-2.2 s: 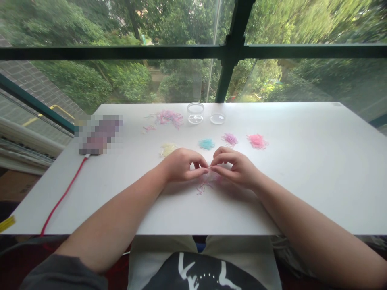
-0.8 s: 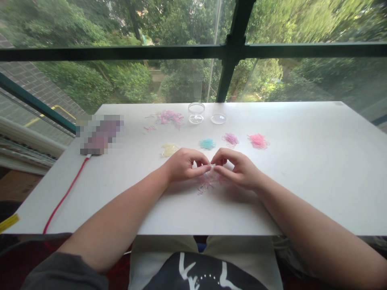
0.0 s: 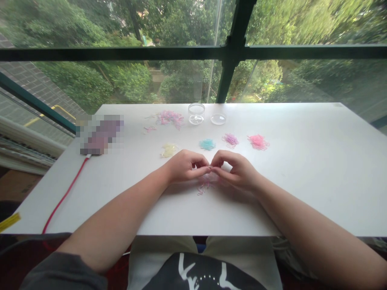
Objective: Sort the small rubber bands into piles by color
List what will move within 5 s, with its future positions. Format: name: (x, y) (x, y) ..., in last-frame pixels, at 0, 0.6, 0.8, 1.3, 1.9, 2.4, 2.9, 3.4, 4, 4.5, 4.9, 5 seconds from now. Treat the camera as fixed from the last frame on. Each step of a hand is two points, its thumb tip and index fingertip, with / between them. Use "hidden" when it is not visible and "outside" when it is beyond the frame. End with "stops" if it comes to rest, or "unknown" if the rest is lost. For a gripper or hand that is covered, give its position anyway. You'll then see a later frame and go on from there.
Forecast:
left hand: (210, 170)/(208, 172) (206, 173)/(209, 173) (207, 172)/(209, 172) (211, 170)/(212, 168) (209, 169)/(210, 170) (207, 168)/(208, 169) (203, 167)/(206, 169) (206, 168)/(207, 169) (207, 168)/(212, 168) (205, 168)/(207, 170) stops
right hand: (214, 170)/(215, 171) (217, 164)/(220, 167) (218, 162)/(221, 165) (214, 167)/(217, 170) (217, 168)/(219, 171) (220, 167)/(222, 169) (220, 165)/(218, 169) (220, 166)/(218, 169) (216, 170)/(214, 172) (216, 171)/(214, 173) (218, 168)/(218, 168) (216, 170)/(216, 168)

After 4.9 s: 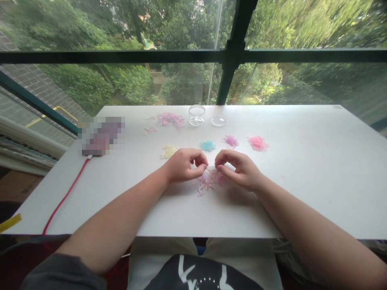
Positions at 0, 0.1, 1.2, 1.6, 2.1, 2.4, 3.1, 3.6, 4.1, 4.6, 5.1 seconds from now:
pale yellow rubber band: (212, 168) (210, 168) (211, 166) (212, 165) (214, 163) (208, 159) (177, 148) hidden hidden hidden hidden
left hand: (203, 167)/(205, 169) (203, 167)/(205, 168) (201, 168)/(203, 170) (204, 169)/(207, 170) (206, 171)/(205, 172) (206, 180)/(202, 179) (209, 195)/(202, 190) (209, 191)/(201, 187) (209, 166)/(210, 166) stops
right hand: (218, 170)/(218, 170) (215, 172)/(216, 170) (219, 166)/(220, 170) (219, 165)/(220, 169) (219, 163)/(220, 167) (212, 159)/(211, 161) (179, 147)/(179, 148) (185, 139)/(181, 141) (214, 164)/(209, 165) (215, 165)/(215, 168) (216, 163)/(216, 166)

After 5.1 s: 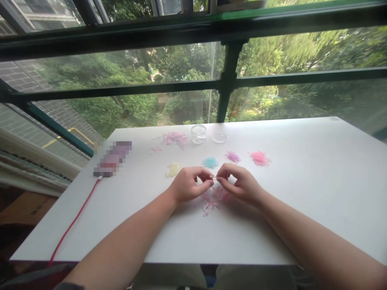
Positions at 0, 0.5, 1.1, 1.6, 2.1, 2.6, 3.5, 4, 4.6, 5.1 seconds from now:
pale yellow rubber band: (215, 179) (214, 179) (213, 177) (207, 174) (177, 170) hidden hidden hidden hidden hidden
pale yellow rubber band: hidden hidden hidden (217, 177) (216, 177) (215, 179) (214, 184) stops
left hand: (212, 183)/(214, 181) (211, 182)/(210, 183) (210, 178)/(213, 180) (205, 174)/(207, 176) (176, 169)/(174, 171) (175, 165)/(175, 167) (211, 186)/(212, 185) (211, 185)/(211, 186) (213, 189)/(212, 186) (211, 185)/(210, 185)
right hand: (221, 180)/(221, 183) (220, 180)/(220, 183) (221, 179)/(220, 182) (222, 179)/(221, 182) (222, 180)/(222, 183) (221, 181)/(221, 184) (219, 186)/(220, 190) (218, 189)/(217, 187) (219, 187)/(219, 189) (221, 184)/(218, 187)

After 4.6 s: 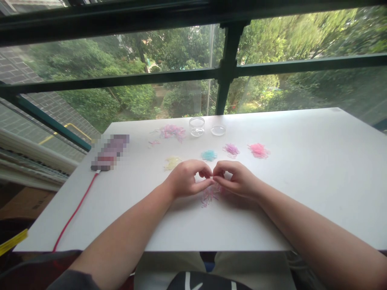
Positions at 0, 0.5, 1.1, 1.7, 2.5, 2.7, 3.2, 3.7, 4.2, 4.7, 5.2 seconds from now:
pale yellow rubber band: (213, 178) (213, 176) (214, 174) (213, 174) (214, 175) (214, 177) (213, 181) (212, 181) (198, 173) (174, 161) hidden
left hand: (211, 181)/(210, 178) (210, 177)/(209, 177) (210, 175)/(208, 174) (210, 174)/(208, 173) (209, 176)/(208, 176) (210, 177)/(208, 178) (208, 182)/(207, 183) (204, 184)/(203, 184) (194, 173)/(192, 175) (171, 162)/(171, 163) (170, 156)/(176, 155)
right hand: (217, 179)/(217, 181) (219, 176)/(216, 179) (220, 176)/(218, 177) (220, 175)/(218, 176) (222, 176)/(222, 178) (221, 179)/(222, 180) (220, 182)/(224, 182) (221, 184)/(228, 185) (228, 180)/(232, 180) (225, 179)/(225, 180) (231, 171)/(224, 172)

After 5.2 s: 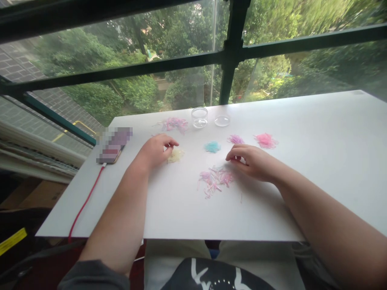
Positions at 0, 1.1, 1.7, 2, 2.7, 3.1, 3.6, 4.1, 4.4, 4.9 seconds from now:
clump of mixed pastel rubber bands: (216, 180) (216, 180) (216, 180) (216, 180) (216, 180) (216, 180) (216, 180) (215, 179) (224, 178) (225, 179)
left hand: (173, 148)/(179, 147) (203, 174)/(207, 166) (204, 171)/(208, 167) (205, 172)/(207, 169) (205, 174)/(205, 173) (204, 175)/(206, 172) (206, 172)/(206, 172) (203, 168)/(199, 169) (202, 173)/(203, 172) (202, 170)/(206, 170)
right hand: (235, 162)/(229, 164) (239, 182)/(243, 183) (242, 180)/(240, 183) (241, 176)/(239, 178) (235, 171)/(231, 174) (234, 172)/(231, 174) (230, 174)/(229, 172) (214, 176)/(213, 177) (222, 169)/(218, 170) (235, 164)/(220, 168)

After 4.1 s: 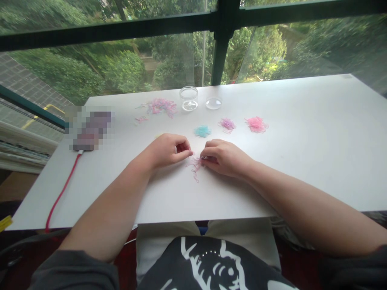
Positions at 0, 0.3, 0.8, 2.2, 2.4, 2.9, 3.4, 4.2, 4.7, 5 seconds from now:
clump of mixed pastel rubber bands: (203, 164) (212, 163) stops
left hand: (191, 154)/(188, 155) (191, 159)/(192, 158) (190, 156)/(194, 155) (196, 164)/(195, 165) (195, 164)/(195, 166) (192, 163)/(195, 163) (194, 160)/(201, 161) (197, 158)/(200, 158) (200, 159)/(200, 158) (201, 159)/(201, 159)
right hand: (202, 161)/(202, 162) (211, 154)/(206, 155) (223, 149)/(208, 153) (212, 161)/(209, 163) (212, 156)/(212, 158) (215, 154)/(214, 156) (218, 157)/(213, 157) (213, 162)/(209, 158) (208, 165)/(208, 159) (210, 158)/(209, 160)

